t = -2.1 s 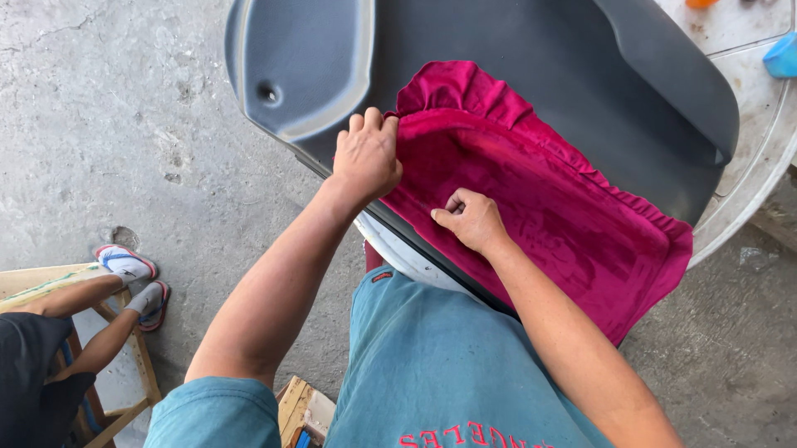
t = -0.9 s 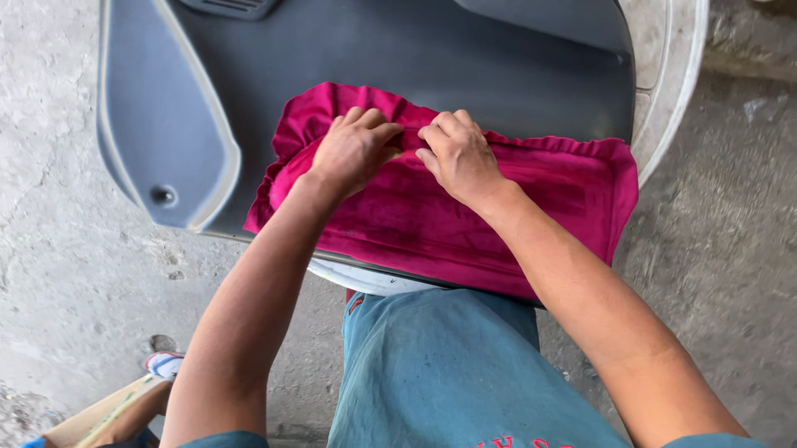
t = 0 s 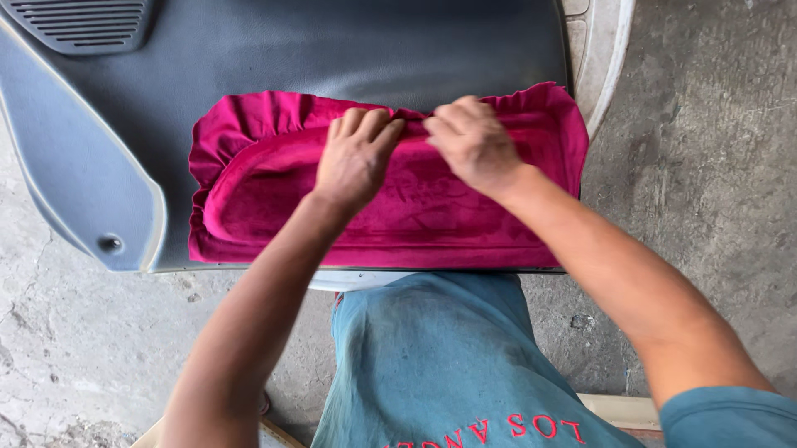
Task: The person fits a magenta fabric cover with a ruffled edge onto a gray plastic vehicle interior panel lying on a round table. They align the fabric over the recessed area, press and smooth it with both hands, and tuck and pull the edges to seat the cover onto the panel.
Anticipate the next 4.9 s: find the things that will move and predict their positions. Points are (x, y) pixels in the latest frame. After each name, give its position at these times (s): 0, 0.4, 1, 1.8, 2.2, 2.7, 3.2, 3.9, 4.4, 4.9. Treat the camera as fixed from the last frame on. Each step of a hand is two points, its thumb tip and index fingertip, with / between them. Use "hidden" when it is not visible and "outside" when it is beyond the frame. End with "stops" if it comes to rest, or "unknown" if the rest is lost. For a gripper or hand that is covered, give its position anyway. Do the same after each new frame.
magenta velvet fabric cover: (392, 182) (395, 180) (384, 179) (377, 179) (378, 176) (371, 169) (373, 171) (370, 171) (375, 177) (376, 178)
left hand: (387, 143)/(393, 120) (401, 212)/(393, 171) (345, 234)/(318, 201) (342, 234)/(295, 214) (340, 231)/(297, 212) (336, 233)/(302, 213) stops
right hand: (439, 139)/(438, 127) (461, 206)/(454, 168) (416, 213)/(412, 164) (501, 205)/(508, 155) (398, 208)/(385, 164) (321, 215)/(293, 181) (312, 217)/(280, 188) (356, 207)/(334, 177) (504, 203)/(510, 156) (418, 216)/(404, 170)

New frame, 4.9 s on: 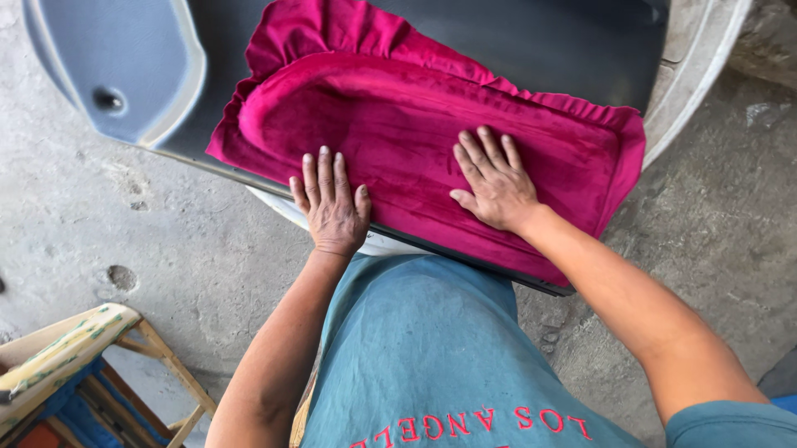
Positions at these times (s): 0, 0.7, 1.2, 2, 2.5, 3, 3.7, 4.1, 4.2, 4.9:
magenta velvet fabric cover: (427, 143) (431, 136) (428, 143) (428, 137) (423, 140) (410, 129) (408, 133) (396, 133) (388, 135) (355, 150)
left hand: (364, 187)/(337, 155) (364, 185)/(337, 153) (363, 188)/(336, 156) (365, 187)/(340, 153) (300, 180)/(237, 159) (300, 179)/(238, 154) (295, 180)/(243, 153) (290, 180)/(242, 152) stops
right hand: (452, 196)/(457, 146) (399, 205)/(383, 169) (533, 262)/(535, 221) (387, 202)/(374, 166) (434, 218)/(434, 182) (315, 163)/(312, 134) (358, 178)/(357, 154) (264, 139)/(273, 123) (253, 133)/(264, 122) (233, 130)/(226, 116)

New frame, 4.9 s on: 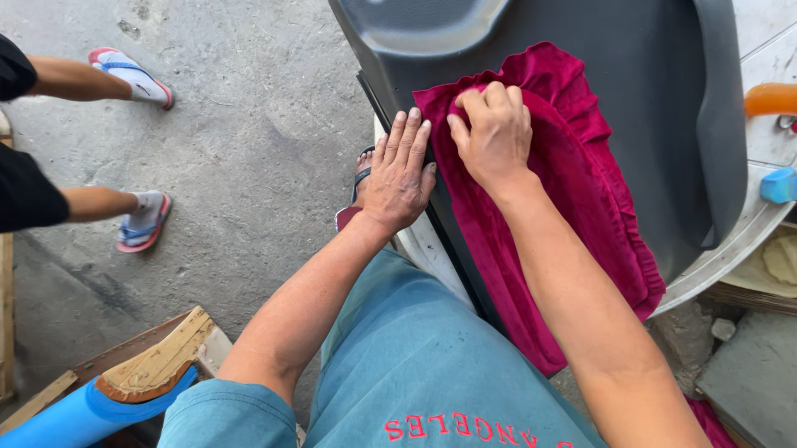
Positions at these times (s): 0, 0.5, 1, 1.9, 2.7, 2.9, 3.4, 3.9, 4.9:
magenta velvet fabric cover: (543, 209) (537, 208) (546, 209) (560, 222) (554, 230) stops
left hand: (432, 171)/(425, 123) (431, 170)/(425, 121) (424, 168)/(423, 123) (455, 142)/(458, 109) (447, 130)/(447, 93) (455, 124)/(459, 88) (461, 117)/(467, 85) (463, 105)/(465, 93) (459, 96)/(459, 87)
right hand: (451, 114)/(462, 103) (474, 112)/(458, 111) (439, 167)/(448, 121) (492, 217)/(488, 194) (500, 290)/(512, 271) stops

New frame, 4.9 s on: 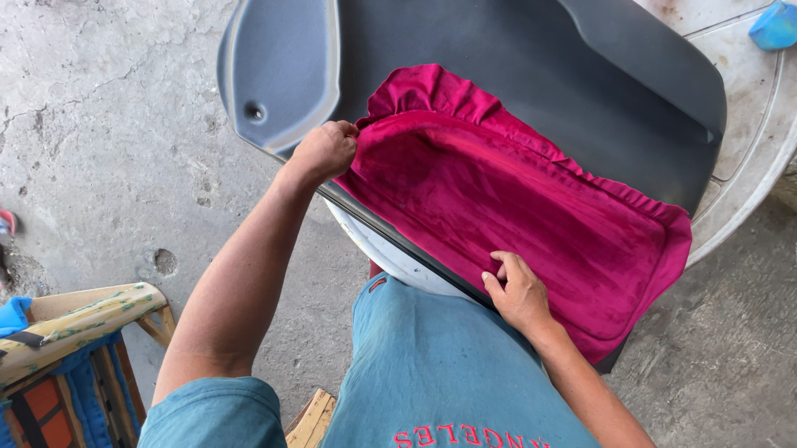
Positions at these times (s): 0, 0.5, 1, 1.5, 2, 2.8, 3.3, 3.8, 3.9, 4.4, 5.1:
magenta velvet fabric cover: (507, 207) (505, 207) (505, 207) (506, 207) (520, 214) (516, 185) (514, 189) (519, 203) (514, 222) (490, 211) (475, 207)
left hand: (345, 140)/(353, 131) (345, 144)/(356, 130) (359, 132)/(370, 126) (395, 119)/(390, 118) (460, 221)/(466, 190) (464, 241)/(463, 231) (457, 240)/(464, 231) (412, 198)/(416, 193) (409, 191)/(412, 186) (375, 199)/(380, 192) (470, 298)/(494, 270)
right hand: (486, 276)/(495, 255) (486, 274)/(495, 256) (485, 276)/(495, 256) (486, 274)/(496, 256) (481, 249)/(489, 223) (456, 235)/(460, 228) (483, 239)/(484, 234) (548, 270)/(548, 259) (564, 299)/(563, 285) (573, 339)/(580, 329) (577, 347)/(595, 352)

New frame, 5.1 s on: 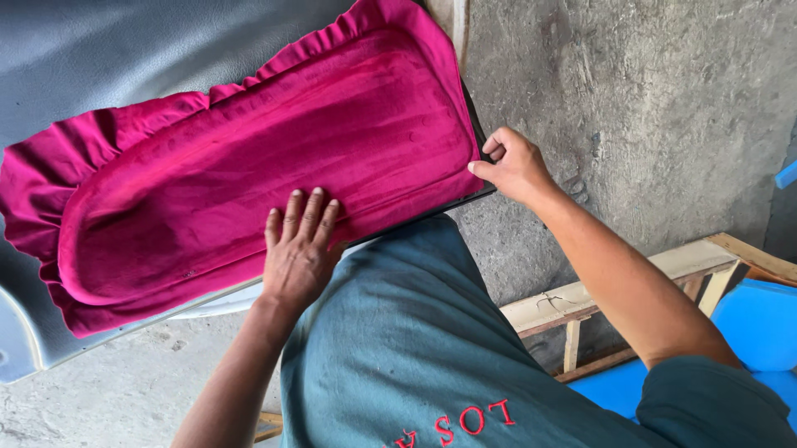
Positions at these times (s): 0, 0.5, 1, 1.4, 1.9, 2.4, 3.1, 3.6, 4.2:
magenta velvet fabric cover: (255, 174) (269, 165) (283, 165) (280, 157) (278, 162) (277, 156) (261, 161) (231, 166) (211, 184)
left hand: (346, 245)/(335, 200) (407, 223)/(412, 179) (449, 193)/(451, 147) (451, 192)/(449, 153) (452, 181)/(454, 138) (377, 137)/(359, 93) (321, 155)/(301, 118) (279, 196)/(249, 167) (259, 225)/(217, 207)
right hand: (474, 166)/(490, 153) (448, 197)/(466, 158) (453, 179)/(461, 140) (443, 137)/(439, 81) (431, 88)/(419, 36) (426, 49)/(404, 10) (342, 70)/(310, 41) (214, 114)/(176, 83) (101, 156)/(77, 139)

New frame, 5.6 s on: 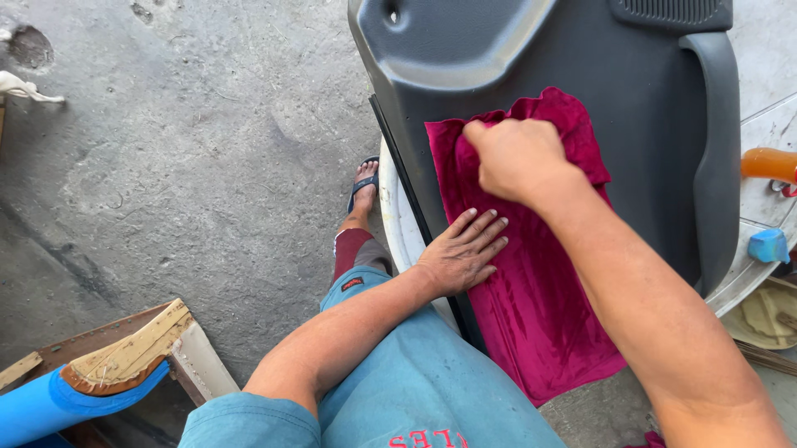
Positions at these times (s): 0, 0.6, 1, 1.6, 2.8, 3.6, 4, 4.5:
magenta velvet fabric cover: (529, 243) (544, 256) (529, 271) (538, 271) (539, 268) (524, 264) stops
left hand: (493, 270)/(502, 236) (434, 232)/(449, 208) (434, 269)/(453, 229) (446, 179)/(463, 124) (463, 162)/(454, 146) (502, 169)/(501, 150) stops
right hand: (493, 157)/(482, 142) (498, 342)/(502, 333) (490, 353)/(496, 342) (490, 345)/(498, 336) (516, 352)/(523, 349) (520, 350)/(528, 354) stops

